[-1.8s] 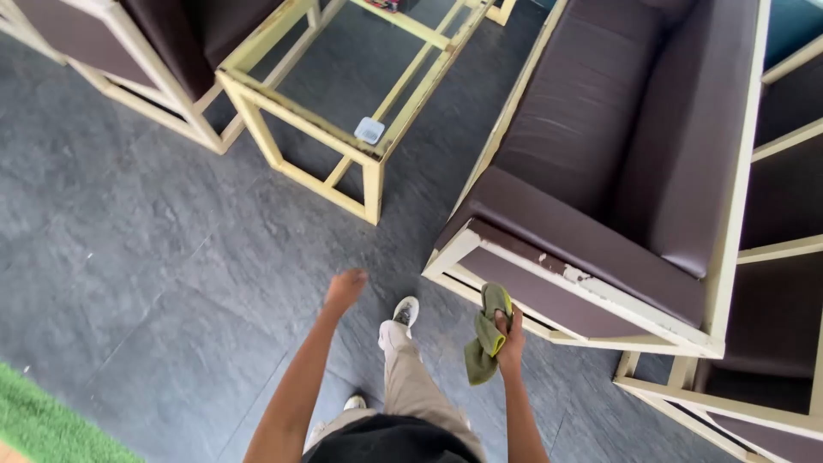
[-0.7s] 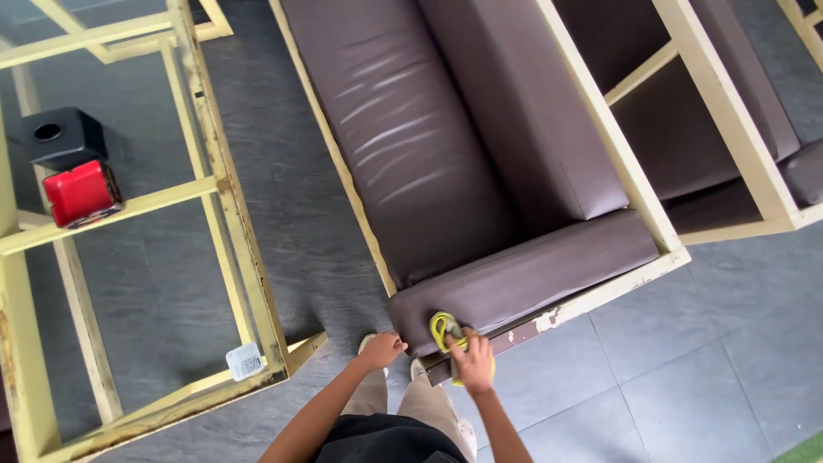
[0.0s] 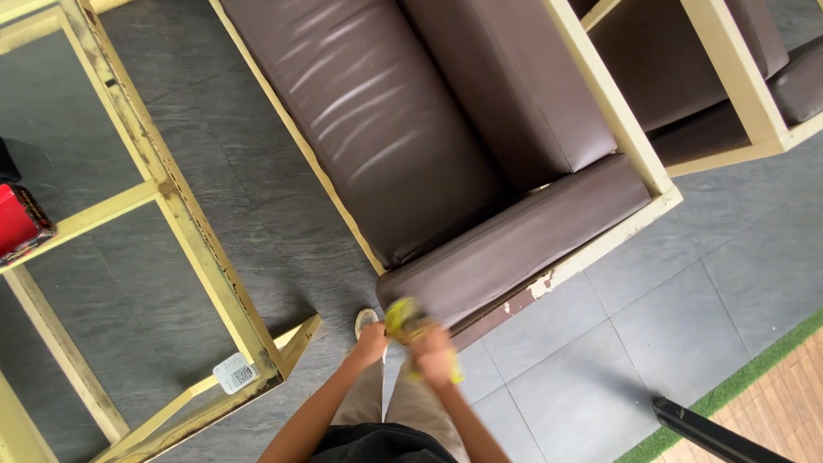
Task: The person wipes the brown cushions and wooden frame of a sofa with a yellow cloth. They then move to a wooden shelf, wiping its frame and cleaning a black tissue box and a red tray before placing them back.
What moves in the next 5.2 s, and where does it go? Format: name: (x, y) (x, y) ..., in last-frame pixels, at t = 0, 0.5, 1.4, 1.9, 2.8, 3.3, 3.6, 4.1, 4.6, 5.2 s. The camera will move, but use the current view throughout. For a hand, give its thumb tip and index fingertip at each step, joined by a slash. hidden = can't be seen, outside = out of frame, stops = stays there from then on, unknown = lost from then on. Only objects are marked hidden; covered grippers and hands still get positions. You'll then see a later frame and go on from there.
yellow-green cleaning cloth: (411, 329) (547, 226) (477, 250) (547, 232) (646, 199) (462, 268) (541, 194) (484, 230) (558, 203) (405, 311)
left hand: (397, 333)/(388, 339) (399, 335)/(389, 344) (399, 334)/(389, 347) (415, 351)/(414, 359) (376, 322)/(373, 333) (353, 283)/(362, 312) (356, 287)/(363, 310) (363, 282)/(356, 293) (371, 283)/(367, 290) (368, 286)/(374, 285)
right hand: (417, 338)/(411, 334) (551, 230)/(549, 218) (474, 262)/(477, 249) (556, 248)/(550, 225) (646, 208)/(656, 186) (470, 267)/(471, 278) (568, 200)/(563, 192) (487, 248)/(478, 235) (562, 219)/(553, 212) (422, 321)/(407, 308)

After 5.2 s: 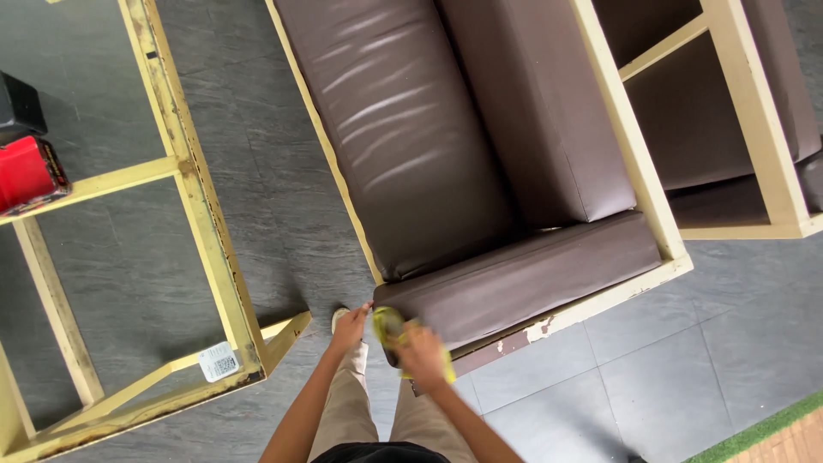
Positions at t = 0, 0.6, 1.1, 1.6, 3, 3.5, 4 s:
yellow-green cleaning cloth: (399, 334) (475, 321) (492, 316) (414, 313) (532, 287) (389, 316) (547, 271)
left hand: (367, 304)/(373, 302) (374, 306)/(376, 304) (381, 309)/(371, 312) (376, 310)/(371, 310) (379, 334)/(353, 332) (375, 330)/(350, 335) (384, 319)/(357, 316)
right hand: (413, 348)/(402, 333) (479, 332)/(478, 320) (496, 324)/(489, 317) (417, 328)/(410, 314) (500, 260)/(508, 260) (370, 309)/(373, 309) (527, 258)/(537, 256)

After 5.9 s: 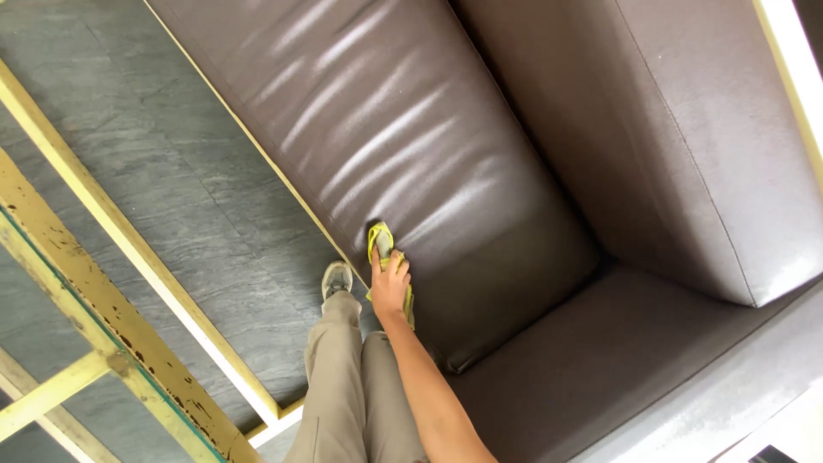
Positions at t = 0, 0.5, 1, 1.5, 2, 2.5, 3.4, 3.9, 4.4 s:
yellow-green cleaning cloth: (385, 257) (504, 319) (505, 350) (709, 268) (716, 112) (730, 288) (724, 295) outside (752, 240)
right hand: (385, 264)/(376, 248) (510, 320)/(519, 300) (516, 347)/(531, 324) (717, 267)/(773, 259) (680, 138)/(744, 85) (713, 281)/(769, 277) (717, 296)/(764, 291) outside (742, 240)/(772, 225)

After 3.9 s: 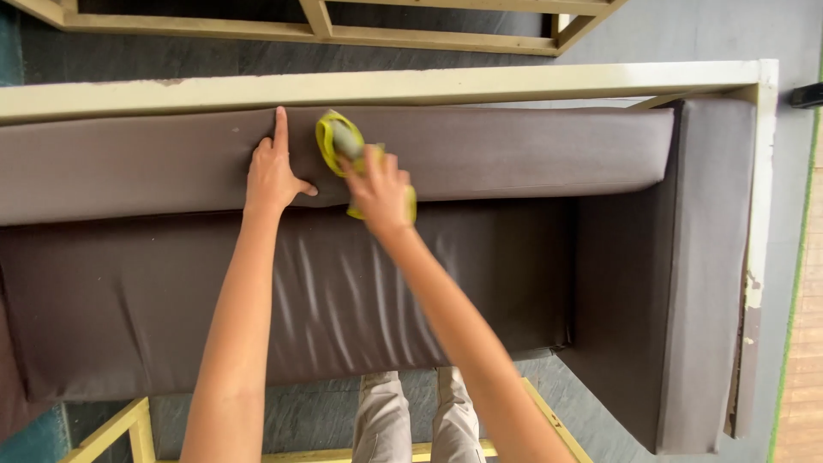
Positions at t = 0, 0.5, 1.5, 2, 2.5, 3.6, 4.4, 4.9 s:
yellow-green cleaning cloth: (350, 154) (610, 134) (626, 99) (378, 129) (391, 125) (438, 135) (425, 143) (93, 109)
left hand: (313, 192)/(278, 109) (315, 195)/(281, 114) (311, 193)/(275, 114) (316, 195)/(277, 114) (128, 217)/(51, 144) (146, 209)/(75, 142) (144, 213)/(78, 146) (154, 208)/(105, 154)
right hand: (362, 169)/(344, 160) (606, 138)/(610, 115) (624, 103)/(620, 75) (383, 144)/(367, 122) (397, 141)/(382, 117) (436, 140)/(435, 119) (427, 145)/(422, 123) (88, 141)/(81, 119)

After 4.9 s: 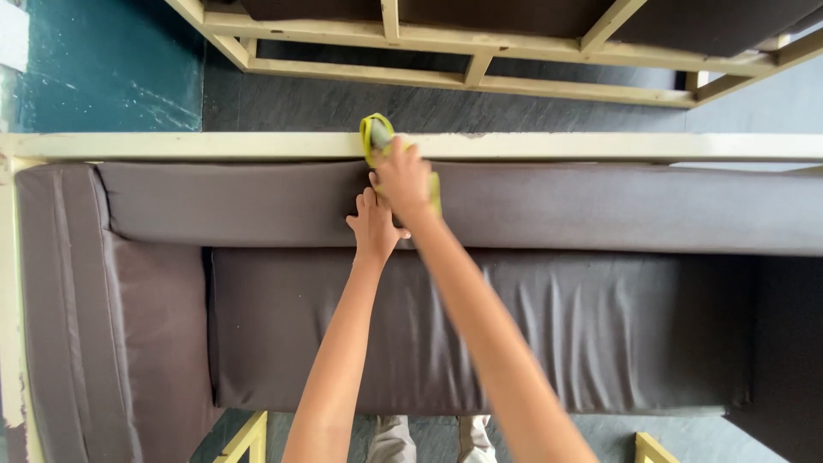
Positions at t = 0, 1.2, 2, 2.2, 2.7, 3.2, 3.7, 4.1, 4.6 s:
yellow-green cleaning cloth: (388, 149) (626, 212) (229, 192) (314, 190) (426, 182) (141, 196) (353, 196) (215, 134) (201, 142)
left hand: (409, 236)/(381, 187) (414, 238)/(373, 178) (138, 314)/(64, 295) (138, 312)/(68, 294) (146, 305)/(80, 286) (147, 311)/(85, 288) (16, 276)/outside (24, 277)/(42, 290) (35, 279)/(43, 303)
right hand: (374, 176)/(379, 157) (631, 227)/(622, 206) (245, 211)/(217, 194) (327, 203)/(307, 192) (429, 190)/(425, 172) (150, 212)/(134, 204) (359, 200)/(353, 191) (213, 153)/(224, 142) (204, 151)/(211, 145)

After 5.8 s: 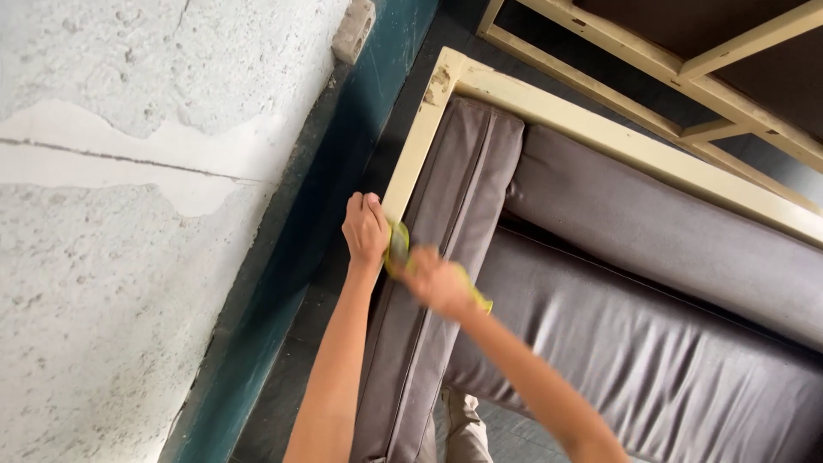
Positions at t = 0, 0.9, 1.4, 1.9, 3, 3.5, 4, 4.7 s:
yellow-green cleaning cloth: (414, 260) (431, 249) (414, 295) (353, 433) (329, 414) (446, 243) (422, 342) (372, 406)
left hand: (372, 194)/(376, 212) (384, 462)/outside (356, 445)/(360, 444) (362, 443)/(362, 462) (368, 442)/(368, 459) (369, 446)/outside (371, 444)/outside (379, 424)/(376, 442)
right hand: (409, 276)/(409, 277) (435, 261)/(435, 260) (431, 300)/(430, 291) (338, 425)/(360, 441) (328, 413)/(328, 410) (460, 260)/(442, 248) (429, 357)/(428, 341) (379, 413)/(360, 406)

